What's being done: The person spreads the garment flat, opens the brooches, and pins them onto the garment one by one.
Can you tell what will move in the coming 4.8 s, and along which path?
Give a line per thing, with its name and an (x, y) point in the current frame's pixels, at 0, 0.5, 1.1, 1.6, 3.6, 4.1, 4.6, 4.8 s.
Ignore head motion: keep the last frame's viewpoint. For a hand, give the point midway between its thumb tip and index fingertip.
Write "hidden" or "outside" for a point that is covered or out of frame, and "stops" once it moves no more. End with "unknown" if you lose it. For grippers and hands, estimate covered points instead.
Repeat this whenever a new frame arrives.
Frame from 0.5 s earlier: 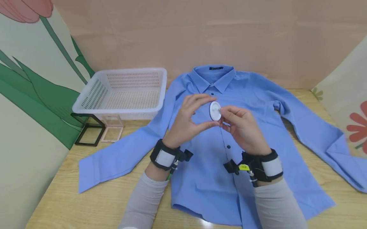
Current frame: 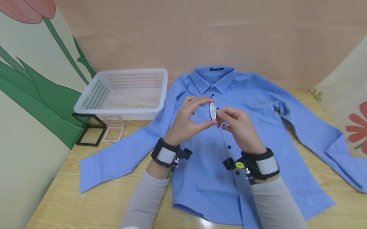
round purple cartoon badge: (213, 111) (202, 107) (199, 102) (199, 103) (198, 107) (200, 106) stops
left hand: (224, 112) (214, 107) (210, 101) (211, 104) (211, 109) stops
right hand: (225, 114) (231, 108) (222, 97) (217, 102) (221, 109) (220, 107) (218, 108) (218, 109)

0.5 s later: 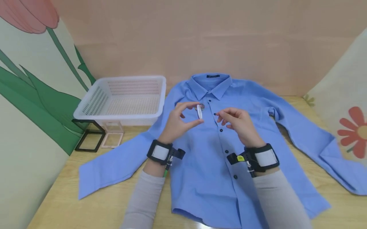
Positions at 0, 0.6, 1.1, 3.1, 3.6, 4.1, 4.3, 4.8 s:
right hand: (227, 113) (219, 102) (214, 107) (218, 114) (217, 112) (215, 113) stops

